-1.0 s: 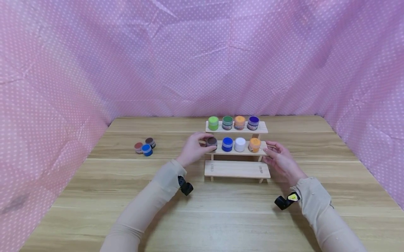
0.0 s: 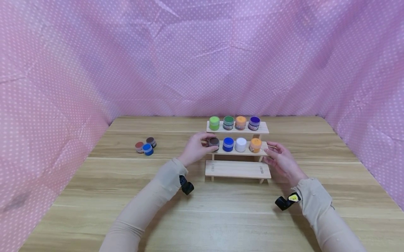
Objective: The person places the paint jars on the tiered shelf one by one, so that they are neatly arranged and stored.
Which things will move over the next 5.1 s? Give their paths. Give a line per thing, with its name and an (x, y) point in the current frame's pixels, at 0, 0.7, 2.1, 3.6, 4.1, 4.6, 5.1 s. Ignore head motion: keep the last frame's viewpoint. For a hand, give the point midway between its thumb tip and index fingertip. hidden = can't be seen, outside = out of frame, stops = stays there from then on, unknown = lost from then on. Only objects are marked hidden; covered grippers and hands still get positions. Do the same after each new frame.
left hand: (216, 143) (210, 142) (172, 147) (148, 147) (148, 147) (149, 151) (150, 155)

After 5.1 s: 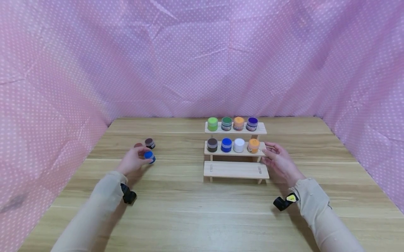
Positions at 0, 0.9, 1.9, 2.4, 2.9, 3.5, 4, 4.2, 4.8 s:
light blue paint jar: (150, 157) (152, 157) (161, 151) (171, 148) (191, 145) (225, 152) (241, 159) (245, 162) (252, 170)
left hand: (148, 156) (150, 156) (160, 151) (170, 147) (190, 144) (227, 151) (245, 159) (248, 162) (256, 170)

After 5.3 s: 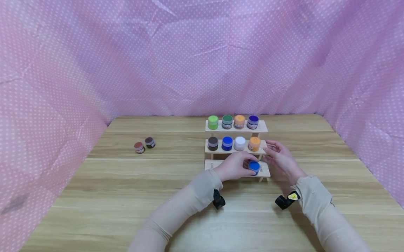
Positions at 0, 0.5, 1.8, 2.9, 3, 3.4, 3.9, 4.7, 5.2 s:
left hand: (258, 169) (259, 168) (251, 161) (203, 158) (196, 156) (173, 155) (147, 154) (132, 145) (133, 144)

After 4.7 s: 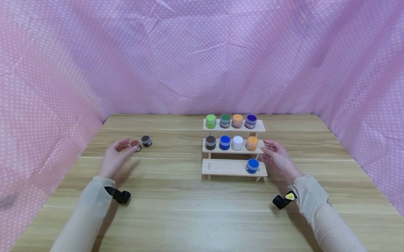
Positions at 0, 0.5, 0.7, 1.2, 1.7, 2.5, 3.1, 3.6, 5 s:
reddish-brown paint jar: (136, 146) (136, 146) (136, 146) (135, 146) (135, 146) (131, 146) (132, 145) (134, 143) (166, 150)
left hand: (128, 143) (129, 142) (130, 143) (133, 145) (133, 146) (129, 146) (130, 145) (133, 145) (163, 150)

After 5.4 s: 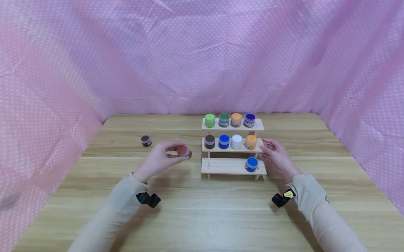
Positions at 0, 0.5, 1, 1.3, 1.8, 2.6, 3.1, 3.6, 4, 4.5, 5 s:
reddish-brown paint jar: (184, 152) (211, 154) (228, 157) (234, 160) (237, 163) stops
left hand: (184, 153) (213, 157) (230, 159) (237, 163) (239, 165) (240, 166) (239, 164) (232, 160) (218, 154) (203, 148) (179, 138)

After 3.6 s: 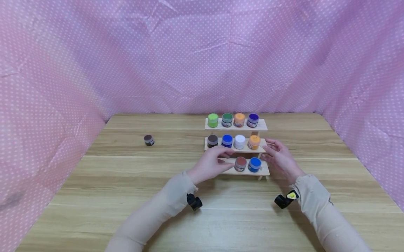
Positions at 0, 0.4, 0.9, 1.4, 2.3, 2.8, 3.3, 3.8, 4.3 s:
left hand: (235, 160) (221, 154) (206, 148) (182, 138) (150, 131) (147, 134) (147, 136) stops

